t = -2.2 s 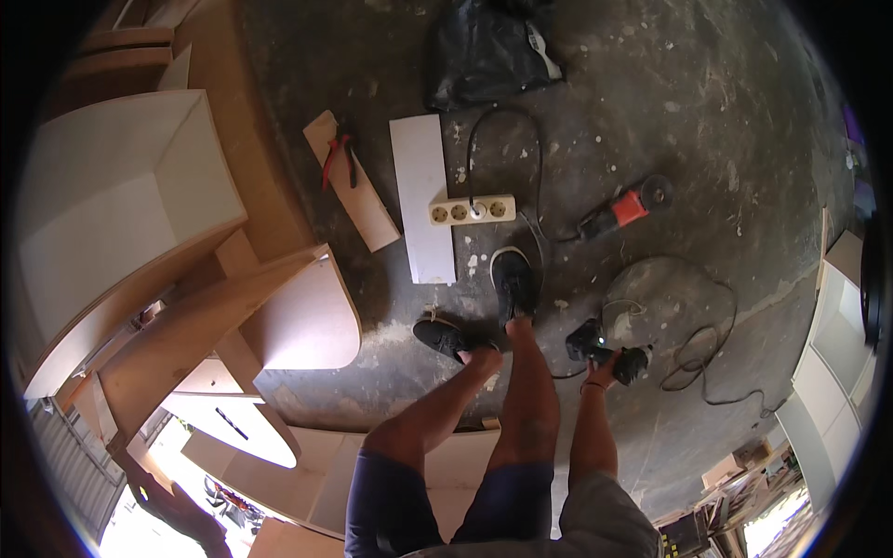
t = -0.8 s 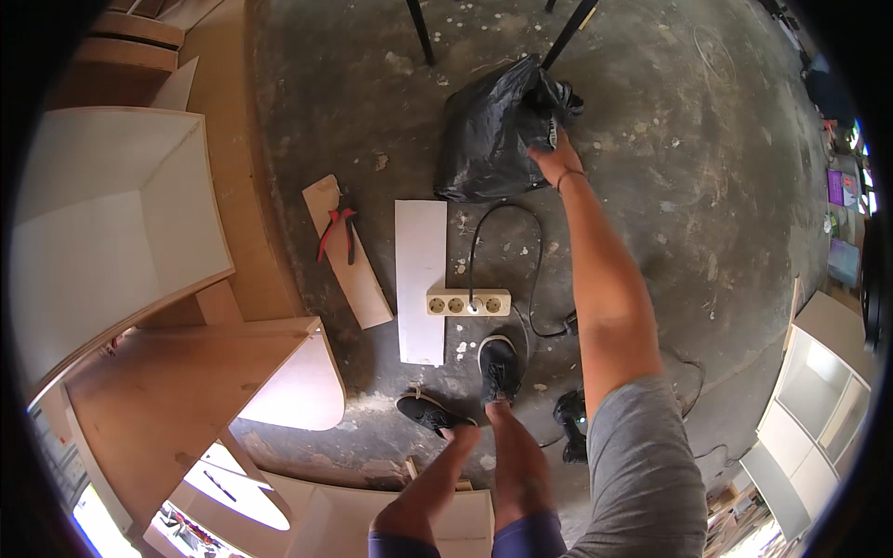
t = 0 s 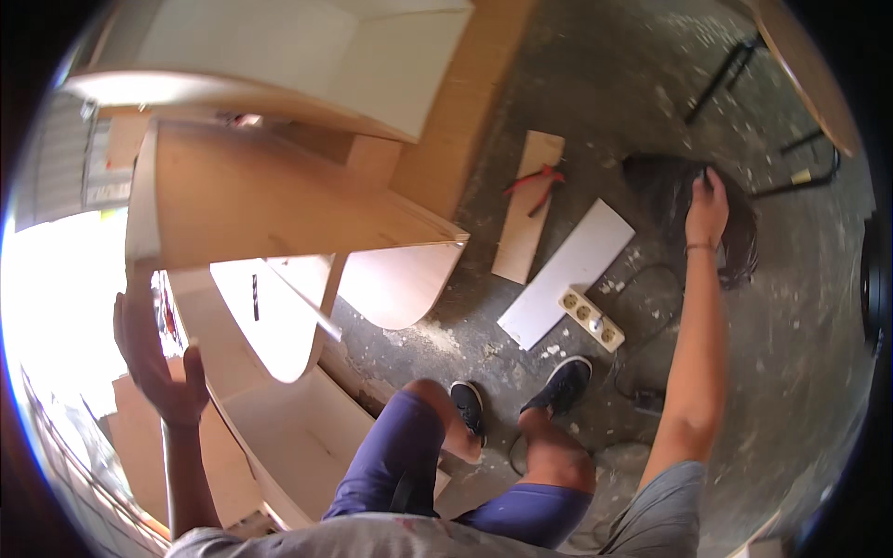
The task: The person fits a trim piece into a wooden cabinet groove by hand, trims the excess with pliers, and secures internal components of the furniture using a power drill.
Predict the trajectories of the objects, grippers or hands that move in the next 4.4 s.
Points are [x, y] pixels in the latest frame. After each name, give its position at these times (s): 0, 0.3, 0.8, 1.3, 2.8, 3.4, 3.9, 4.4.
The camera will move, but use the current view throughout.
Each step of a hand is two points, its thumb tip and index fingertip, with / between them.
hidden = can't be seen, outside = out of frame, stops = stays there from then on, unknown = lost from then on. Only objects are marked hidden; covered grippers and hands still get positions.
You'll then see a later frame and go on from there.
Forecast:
black plastic bag: [691, 212] [660, 237] stops
left hand: [191, 341]/[140, 301] [218, 348]/[160, 335] [341, 272]/[338, 255] [337, 275]/[343, 262] [345, 280]/[351, 271] [352, 278]/[358, 270] [358, 274]/[361, 270] [368, 268]/[373, 266]
right hand: [698, 168]/[712, 166] [615, 201]/[631, 190] [386, 265]/[358, 247] [383, 248]/[349, 239] [379, 252]/[374, 240] [363, 262]/[353, 250] [246, 318]/[232, 310] [114, 339]/[113, 335]

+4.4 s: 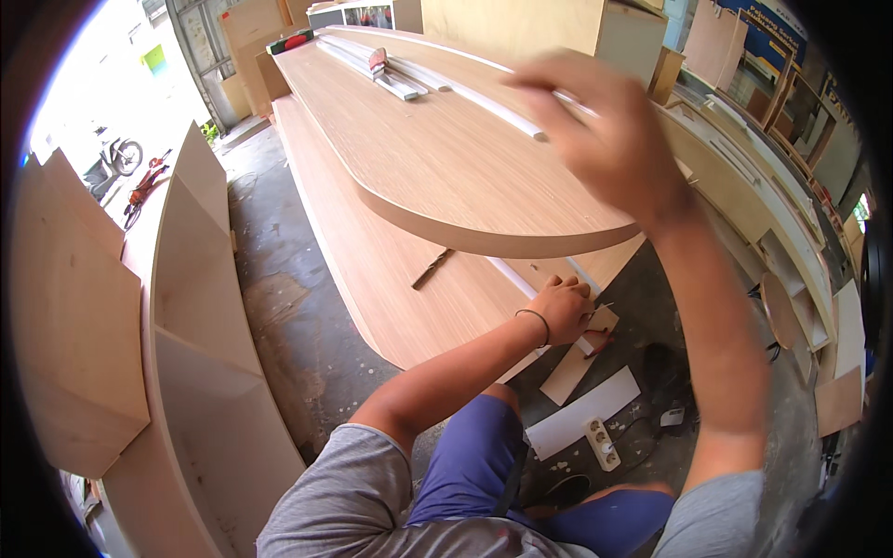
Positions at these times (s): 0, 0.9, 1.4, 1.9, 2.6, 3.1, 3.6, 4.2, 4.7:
red utility knife: [378, 63] [419, 12] [678, 431] [563, 507] [610, 358] stops
right hand: [543, 98]/[518, 87] outside [739, 383]/[727, 380] [582, 478]/[567, 469] [608, 318]/[597, 327] [606, 315]/[596, 322] [605, 314]/[598, 325] [606, 314]/[600, 320] [606, 314]/[595, 319]

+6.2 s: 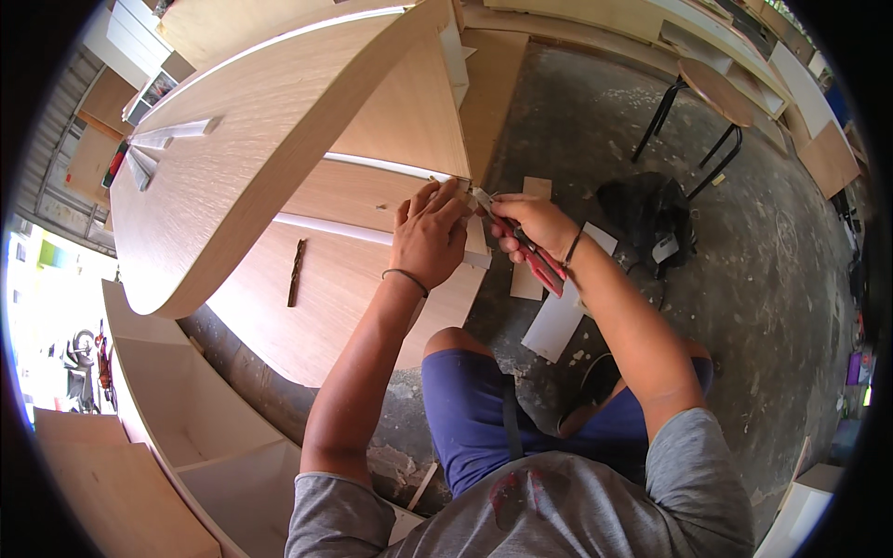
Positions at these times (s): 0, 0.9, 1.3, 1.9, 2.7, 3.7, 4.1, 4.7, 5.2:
red utility knife: [522, 243] [481, 198] [536, 262] [482, 196] [538, 256] [544, 273] [498, 331] stops
right hand: [494, 205]/[487, 218] [502, 209]/[498, 204] [496, 216]/[498, 205] [503, 203]/[503, 199] [492, 213]/[499, 221] [535, 255]/[533, 262] [504, 208]/[508, 203] [472, 182]/[485, 176] [479, 191]/[475, 191]

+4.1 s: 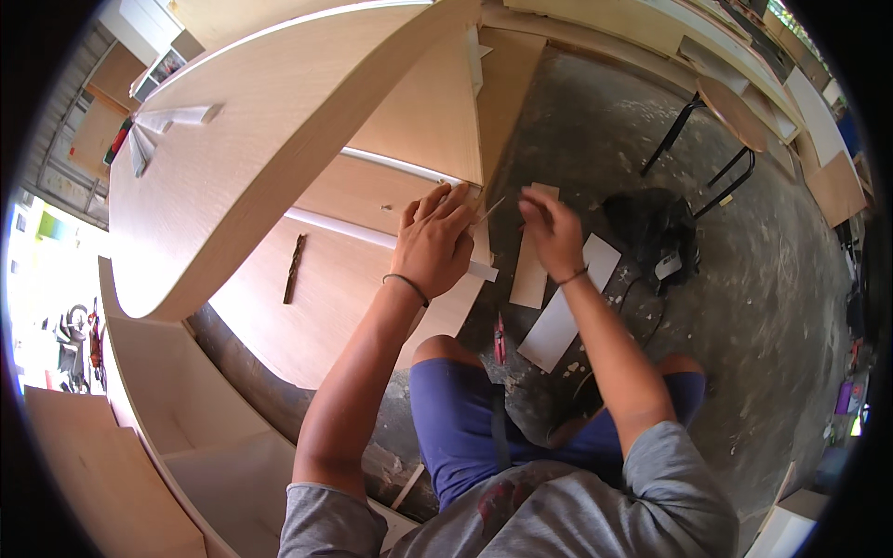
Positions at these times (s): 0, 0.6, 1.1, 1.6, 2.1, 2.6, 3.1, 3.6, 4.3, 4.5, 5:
left hand: [463, 233]/[471, 218] [470, 230]/[478, 217] [473, 225]/[481, 207] [472, 224]/[483, 207] [470, 226]/[483, 202] [463, 214]/[468, 203] [451, 199]/[449, 188] [388, 172]/[379, 159] [385, 176]/[376, 157] [386, 174]/[377, 157] [380, 175]/[370, 162]
right hand: [517, 214]/[521, 208] [486, 185]/[500, 180] [493, 195]/[488, 194] [490, 195]/[480, 187] [487, 198]/[482, 184] [485, 176]/[483, 183] [483, 178]/[491, 185] [473, 174]/[478, 180] [477, 179]/[487, 185] stops

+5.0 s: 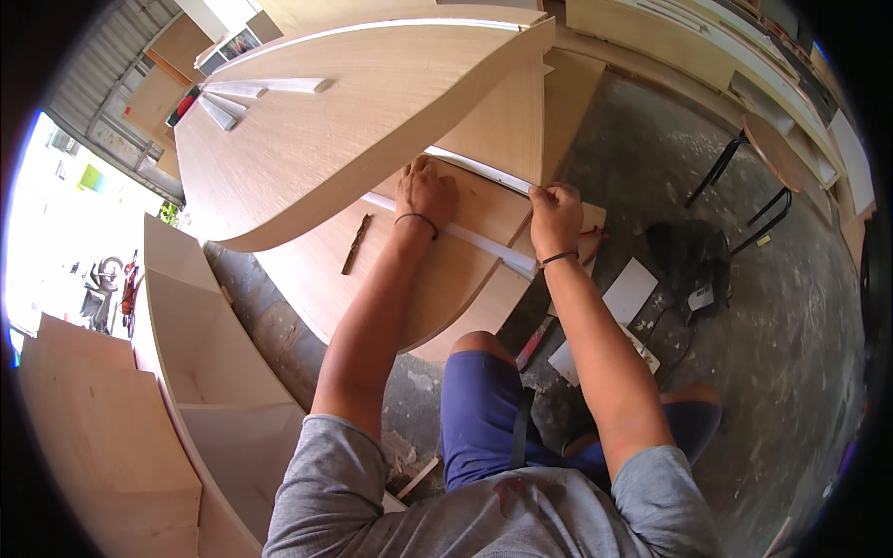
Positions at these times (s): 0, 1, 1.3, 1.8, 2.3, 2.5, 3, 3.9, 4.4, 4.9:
long white trim strip: [479, 167] [482, 169] [483, 170] [471, 167] [471, 166] [479, 169] [485, 172] [434, 149] [463, 156] [456, 150]
right hand: [532, 188]/[541, 196] [534, 188]/[539, 195] [535, 191]/[542, 198] [527, 199]/[540, 195] [531, 201]/[533, 189] [537, 198]/[533, 185] [542, 204]/[531, 187] [519, 197]/[520, 195] [527, 208]/[524, 201] [534, 223]/[525, 201]

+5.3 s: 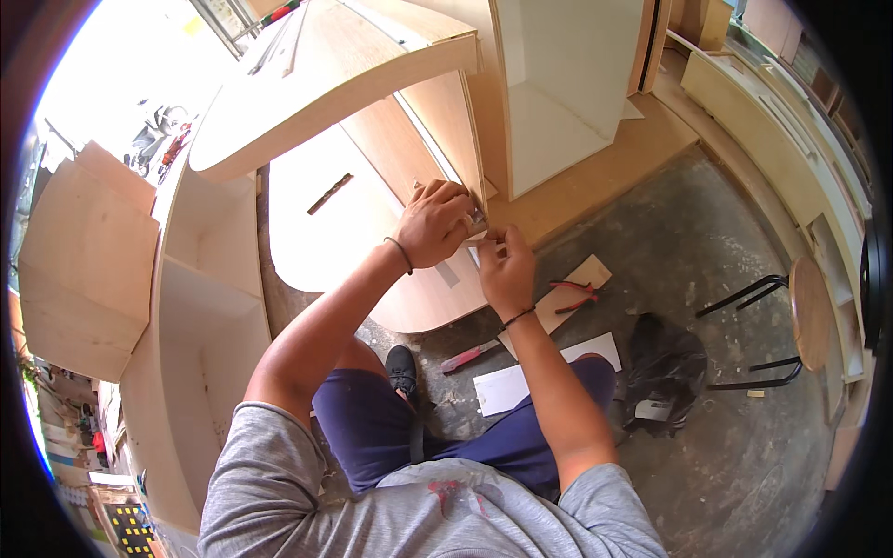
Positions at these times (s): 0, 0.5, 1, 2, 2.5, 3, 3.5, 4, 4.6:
left hand: [458, 221]/[470, 210] [457, 223]/[473, 209] [463, 220]/[469, 206] [455, 169]/[452, 180] [456, 166]/[448, 180] [452, 167]/[451, 173] [455, 172]/[456, 181] [449, 178]/[455, 172] [444, 190]/[454, 175]
right hand: [486, 239]/[488, 228] [478, 228]/[476, 222] [479, 208]/[477, 213] [475, 206]/[477, 209] [479, 207]/[472, 221] [480, 202]/[478, 226] [481, 207]/[487, 223] [482, 212]/[488, 214] [494, 239]/[499, 219]

